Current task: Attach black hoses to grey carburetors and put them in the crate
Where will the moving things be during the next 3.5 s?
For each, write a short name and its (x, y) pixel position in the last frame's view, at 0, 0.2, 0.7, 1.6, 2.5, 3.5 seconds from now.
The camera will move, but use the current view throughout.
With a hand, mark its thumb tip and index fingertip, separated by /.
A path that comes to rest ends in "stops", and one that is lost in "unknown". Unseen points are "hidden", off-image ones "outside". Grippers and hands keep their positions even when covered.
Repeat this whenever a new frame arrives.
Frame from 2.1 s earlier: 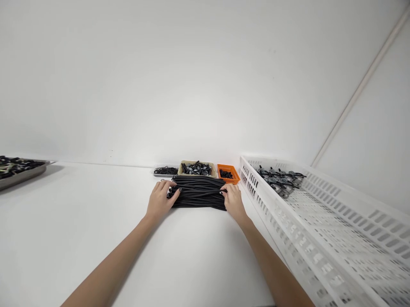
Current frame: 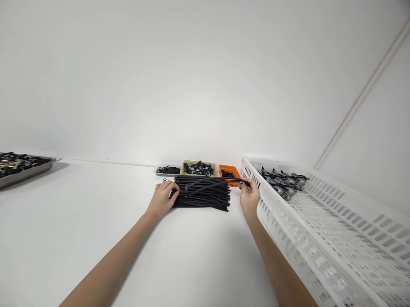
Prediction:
pair of black hoses: (221, 180) (227, 166) (221, 167) (207, 180) hidden hidden
left hand: (177, 190)/(178, 191) (178, 191)/(179, 192) (186, 195)/(183, 187) (174, 184)/(179, 175) (178, 187)/(179, 184) (178, 189)/(180, 186)
right hand: (243, 183)/(242, 179) (249, 179)/(250, 178) (240, 181)/(241, 181) (229, 187)/(230, 187) (231, 184)/(232, 183) (228, 186)/(228, 187)

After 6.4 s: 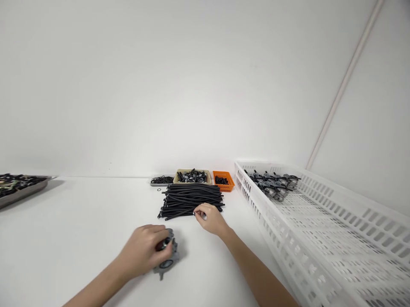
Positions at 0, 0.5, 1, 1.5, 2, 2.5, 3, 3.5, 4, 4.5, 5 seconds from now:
grey carburetor: (166, 253) (192, 236) (191, 239) (192, 241) (191, 239) (187, 230) stops
metal cap with short black elbow: hidden hidden hidden hidden (198, 181) (199, 207) (197, 209) stops
left hand: (168, 239)/(162, 247) (194, 244)/(192, 231) (196, 260)/(200, 224) (198, 259)/(201, 224) (195, 259)/(200, 223) (190, 240)/(193, 220) (191, 234)/(194, 217) (192, 234)/(194, 218) (191, 235)/(193, 220) (191, 235)/(192, 221) (191, 234)/(194, 218)
right hand: (198, 214)/(194, 215) (204, 202)/(200, 202) (202, 179)/(197, 179) (196, 178)/(193, 179) (197, 180)/(198, 184) (194, 207)/(198, 209) (195, 215)/(194, 214) (196, 215)/(197, 213) (194, 216)/(193, 213) (194, 217)/(194, 214) (192, 219)/(196, 214)

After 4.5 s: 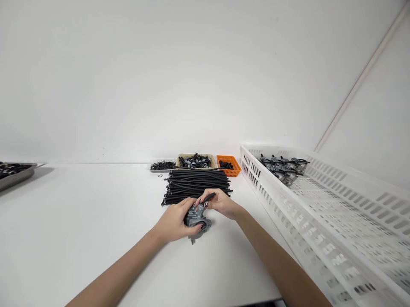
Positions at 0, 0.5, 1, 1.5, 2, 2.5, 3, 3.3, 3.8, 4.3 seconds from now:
left hand: (199, 223)/(199, 209) (199, 223)/(201, 206) (199, 223)/(200, 208) (199, 224)/(201, 206) (200, 222)/(200, 207) (200, 222)/(198, 210) (199, 223)/(201, 206) (200, 223)/(200, 206) (198, 223)/(199, 208) (199, 219)/(201, 201)
right hand: (202, 206)/(202, 203) (200, 209)/(203, 202) (203, 207)/(200, 203) (202, 208)/(203, 202) (203, 207)/(200, 202) (203, 203)/(200, 201) (200, 209)/(200, 201) (201, 207)/(200, 201) (204, 208)/(195, 204) (201, 210)/(192, 204)

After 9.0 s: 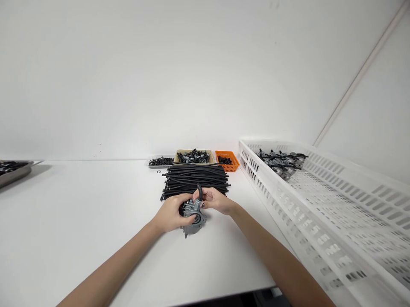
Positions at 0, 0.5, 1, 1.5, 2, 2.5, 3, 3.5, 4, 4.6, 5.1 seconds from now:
grey carburetor: (192, 213) (192, 211) (192, 212) (192, 217) (195, 214) (179, 191) (162, 181) (165, 182) (172, 183) stops
metal cap with short black elbow: (200, 193) (200, 192) (202, 194) (197, 197) (201, 185) (173, 165) (148, 158) (152, 156) (164, 158) stops
black hose: hidden hidden hidden hidden hidden (203, 187) (209, 185) (216, 174) (225, 176) (221, 177) (223, 181)
left hand: (193, 214)/(198, 202) (195, 212)/(197, 199) (194, 211)/(196, 201) (192, 217)/(196, 197) (182, 209)/(197, 188) (170, 188)/(172, 175) (152, 179)/(153, 170) (160, 181)/(155, 169) (169, 185)/(164, 171) (166, 182)/(166, 172) (167, 182)/(166, 173)
right hand: (199, 206)/(195, 200) (199, 196)/(197, 194) (202, 200)/(194, 194) (195, 204)/(191, 200) (201, 190)/(195, 184) (203, 185)/(202, 184) (209, 182)/(205, 183) (219, 174)/(216, 164) (225, 169)/(224, 174) (225, 170)/(221, 175) (202, 182)/(201, 184)

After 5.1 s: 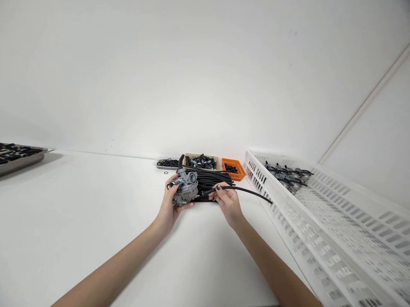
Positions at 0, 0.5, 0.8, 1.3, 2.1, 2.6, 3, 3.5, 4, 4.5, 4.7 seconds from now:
grey carburetor: (186, 188) (187, 190) (188, 191) (189, 190) (193, 191) (192, 193) (194, 199) (198, 205) (193, 192) (188, 187) (185, 187)
metal cap with short black elbow: (181, 162) (185, 164) (185, 164) (187, 163) (193, 165) (193, 165) (201, 173) (205, 177) (195, 167) (193, 168) (190, 167)
black hose: (236, 188) (228, 192) (234, 195) (223, 187) (205, 192) (204, 198) (181, 180) (180, 190) (190, 197) (192, 197) (192, 194)
left hand: (181, 183)/(179, 174) (183, 185)/(181, 177) (183, 187)/(181, 178) (184, 190)/(183, 180) (185, 190)/(185, 177) (183, 187)/(186, 174) (183, 187)/(190, 187) (188, 191)/(201, 196) (190, 191)/(190, 181) (188, 189)/(178, 174) (186, 188)/(176, 175)
right hand: (215, 187)/(213, 189) (206, 195)/(205, 197) (203, 197)/(203, 199) (204, 194)/(207, 192) (203, 199)/(206, 178) (204, 201)/(203, 177) (204, 212)/(206, 175) (208, 219)/(208, 174) (208, 197)/(213, 173) (198, 204)/(195, 204) (206, 200)/(199, 200)

